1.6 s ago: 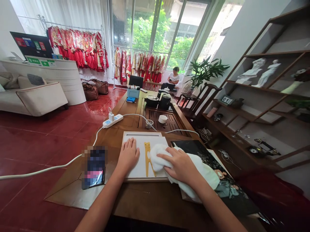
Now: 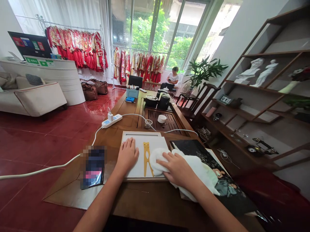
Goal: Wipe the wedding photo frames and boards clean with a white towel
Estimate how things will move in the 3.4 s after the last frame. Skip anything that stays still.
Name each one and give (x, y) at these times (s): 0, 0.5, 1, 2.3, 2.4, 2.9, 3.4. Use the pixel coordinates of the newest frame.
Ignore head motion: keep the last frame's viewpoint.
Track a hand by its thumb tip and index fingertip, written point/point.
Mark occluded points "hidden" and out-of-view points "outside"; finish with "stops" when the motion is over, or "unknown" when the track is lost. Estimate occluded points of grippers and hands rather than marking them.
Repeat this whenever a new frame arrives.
white towel: (186, 169) (183, 159) (181, 149) (172, 148) (171, 147) (174, 148) (170, 149)
right hand: (166, 171)/(158, 163) (163, 156)/(158, 151) (158, 142)/(154, 137) (150, 144)/(146, 140) (149, 142)/(145, 138) (154, 147)/(148, 142) (147, 148)/(142, 143)

